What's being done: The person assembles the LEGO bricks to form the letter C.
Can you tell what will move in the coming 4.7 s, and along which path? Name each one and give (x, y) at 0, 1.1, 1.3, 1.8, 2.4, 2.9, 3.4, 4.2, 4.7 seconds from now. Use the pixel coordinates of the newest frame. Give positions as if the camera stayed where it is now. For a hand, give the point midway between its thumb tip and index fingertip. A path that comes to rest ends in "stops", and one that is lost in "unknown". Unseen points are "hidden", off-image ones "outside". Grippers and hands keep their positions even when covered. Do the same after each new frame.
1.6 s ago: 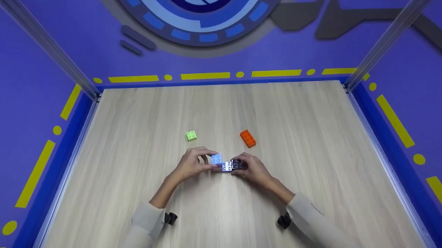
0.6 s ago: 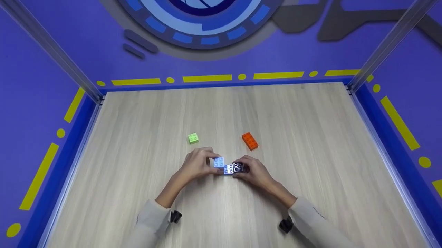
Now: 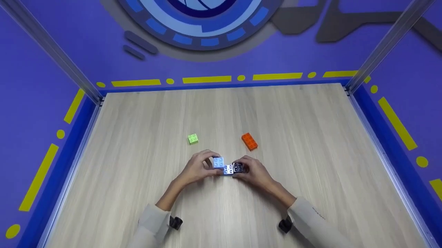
red-orange 2x4 LEGO brick: (249, 141) (249, 141) (249, 141) (249, 140) (249, 142) (248, 148) (238, 155) (231, 160) (230, 161)
right hand: (236, 172) (252, 148) (253, 142) (250, 143) (247, 145) (246, 150) (236, 158) (229, 164) (228, 165)

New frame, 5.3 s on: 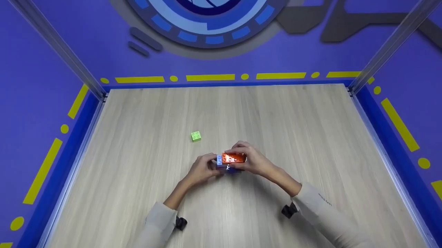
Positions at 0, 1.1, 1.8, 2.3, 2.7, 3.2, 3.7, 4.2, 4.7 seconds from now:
lime green 2x2 LEGO brick: (196, 136) (196, 136) (196, 136) (196, 136) (196, 137) (215, 133) (246, 137) (257, 148) (256, 149)
left hand: (226, 169) (226, 161) (231, 161) stops
right hand: (230, 162) (239, 143) (218, 132) (204, 138) (202, 141) (220, 137) (249, 141) (260, 151) (257, 153)

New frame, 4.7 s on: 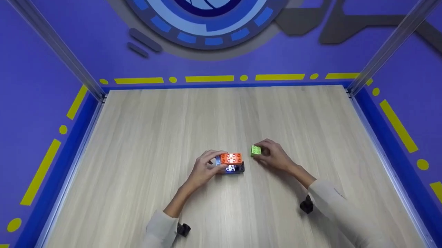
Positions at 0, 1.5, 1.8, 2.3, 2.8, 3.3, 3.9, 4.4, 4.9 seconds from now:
lime green 2x2 LEGO brick: (256, 150) (243, 161) (243, 161) (243, 160) (244, 160) (243, 161) (244, 161) (244, 161) (243, 157)
left hand: (229, 161) (234, 161) (234, 162) (234, 162) (234, 162) (234, 162) (232, 161) (221, 166) (223, 164)
right hand: (256, 154) (243, 165) (243, 164) (243, 163) (243, 163) (243, 164) (247, 166) (247, 175) (243, 174)

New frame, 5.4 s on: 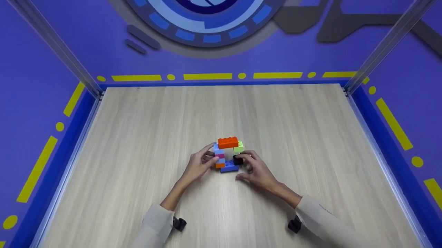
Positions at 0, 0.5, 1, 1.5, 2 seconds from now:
red-orange 2x4 LEGO brick: (228, 143) (227, 143) (228, 143) (228, 141) (228, 127)
lime green 2x2 LEGO brick: (239, 147) (237, 147) (237, 149) (237, 147) (237, 131)
multicolored LEGO assembly: (224, 161) (224, 162) (224, 162) (223, 160) (224, 143)
left hand: (219, 153) (221, 154) (221, 160) (220, 157) (220, 142)
right hand: (238, 169) (239, 169) (239, 169) (238, 166) (238, 150)

